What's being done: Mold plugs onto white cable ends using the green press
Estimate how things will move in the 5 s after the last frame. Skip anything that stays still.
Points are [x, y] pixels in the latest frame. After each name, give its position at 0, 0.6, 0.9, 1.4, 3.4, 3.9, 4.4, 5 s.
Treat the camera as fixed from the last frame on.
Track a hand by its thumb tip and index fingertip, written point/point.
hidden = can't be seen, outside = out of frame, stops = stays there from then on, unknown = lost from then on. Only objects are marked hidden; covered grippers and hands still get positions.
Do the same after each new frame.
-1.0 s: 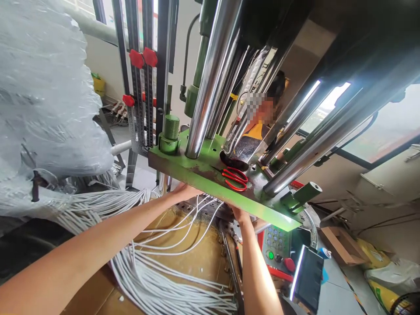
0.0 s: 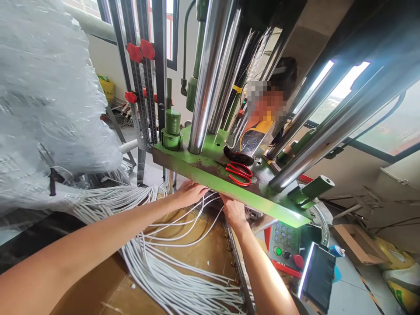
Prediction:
left hand: [205, 191]/[205, 192] [201, 196]/[203, 198] [207, 196]/[217, 195] [208, 197]/[212, 197] unknown
right hand: [228, 201]/[221, 191] [236, 205]/[231, 196] [238, 209]/[234, 196] [234, 205]/[227, 193] unknown

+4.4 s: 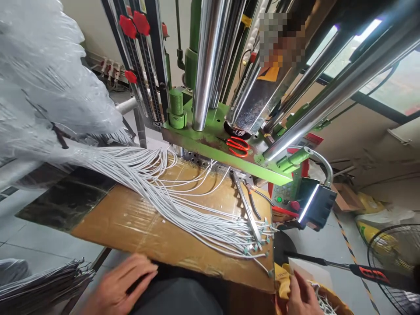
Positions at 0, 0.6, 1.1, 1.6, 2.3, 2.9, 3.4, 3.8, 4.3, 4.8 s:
long metal fixture bar: [246, 207] [246, 207] [246, 207] [246, 207] [246, 207] [237, 190] [233, 199] [230, 206] stops
small bunch of white cables: hidden hidden [196, 200] [180, 236] [196, 243] [195, 224] [206, 239] [209, 236] [201, 217] [198, 214]
left hand: [151, 263]/[160, 261] [198, 210]/[196, 213] [201, 203]/[198, 206] [177, 244]/[178, 244] [211, 247]/[208, 258] [213, 229]/[208, 230] [212, 239]/[224, 242] [213, 239]/[226, 241] [218, 218]/[219, 220] [214, 211]/[213, 213]

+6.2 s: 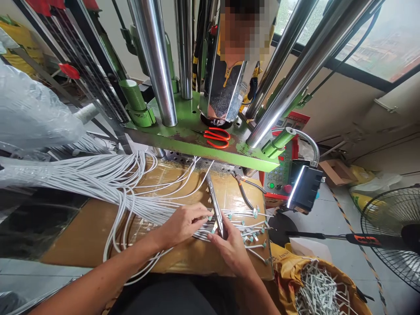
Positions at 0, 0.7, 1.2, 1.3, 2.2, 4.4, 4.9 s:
long metal fixture bar: hidden hidden hidden hidden hidden [217, 149] [222, 162]
long metal fixture bar: [216, 207] [215, 205] [215, 204] [216, 204] [216, 205] [228, 210] [228, 210]
small bunch of white cables: [184, 179] [184, 179] [184, 179] [184, 179] [184, 179] [195, 163] [194, 159]
small bunch of white cables: [194, 224] [183, 230] [181, 232] [181, 232] [179, 223] [192, 221] [192, 221]
left hand: [205, 218]/[213, 215] [201, 207]/[203, 208] [200, 207]/[210, 206] [202, 206]/[210, 206] [202, 197]/[208, 197] [200, 157]/[201, 165] [199, 155]/[200, 162]

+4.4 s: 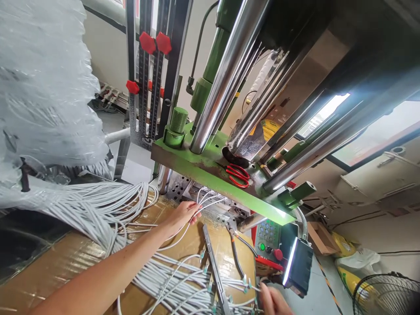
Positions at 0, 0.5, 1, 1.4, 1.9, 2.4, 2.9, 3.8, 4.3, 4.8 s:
long metal fixture bar: [220, 199] [223, 214] [227, 233] [231, 253] [234, 262] [224, 246] [226, 250] stops
long metal fixture bar: [215, 270] [215, 270] [215, 270] [215, 270] [215, 270] [215, 270] [215, 264] [214, 196] hidden hidden
small bunch of white cables: [197, 210] [197, 204] [217, 222] [225, 251] [220, 263] [152, 223] [134, 192] hidden hidden hidden
small bunch of white cables: [178, 280] [178, 280] [178, 280] [178, 280] [178, 280] [178, 280] [178, 280] [192, 231] [193, 223] [193, 224]
left hand: [204, 205]/[201, 212] [203, 203]/[201, 209] [211, 220]/[209, 232] [217, 246]/[212, 257] [214, 252]/[210, 265] [154, 206]/[157, 209] [142, 157]/[141, 153] [203, 195]/[201, 186] [205, 186]/[200, 183] [207, 192]/[205, 185]

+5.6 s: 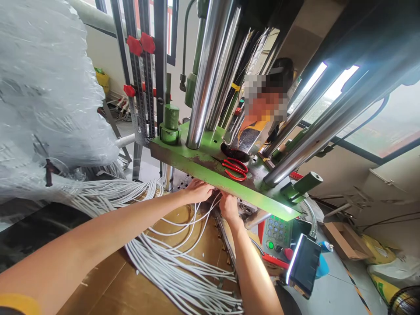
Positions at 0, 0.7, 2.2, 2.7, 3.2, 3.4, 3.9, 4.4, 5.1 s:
long metal fixture bar: [227, 243] [227, 243] [227, 243] [227, 243] [227, 243] [227, 243] [221, 233] [223, 240] [223, 240]
small bunch of white cables: hidden hidden hidden hidden hidden hidden [187, 268] [193, 258] [187, 265]
right hand: [226, 196]/[220, 190] [231, 202]/[228, 192] unknown

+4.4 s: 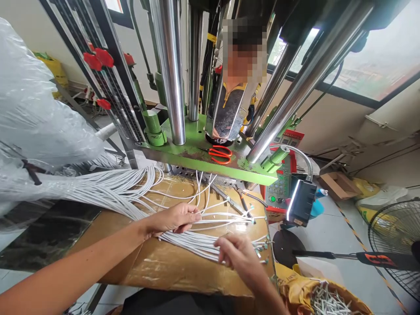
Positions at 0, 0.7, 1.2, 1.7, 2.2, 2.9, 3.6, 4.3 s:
small bunch of white cables: [203, 218] [199, 224] [199, 246] [202, 237] [194, 230] [193, 243] [192, 248] [193, 238]
left hand: [203, 218]/[196, 224] [196, 224]/[193, 235] [200, 254]/[188, 271] [200, 239]/[193, 255] [199, 233]/[201, 232] [205, 238]/[206, 252] [201, 251]/[207, 248] [199, 239]/[203, 239]
right hand: [221, 235]/[216, 242] [207, 253]/[205, 271] [215, 236]/[211, 242] [228, 232]/[223, 243] [231, 239]/[225, 244] [185, 248]/[183, 268] [215, 231]/[213, 212] [237, 218]/[234, 214]

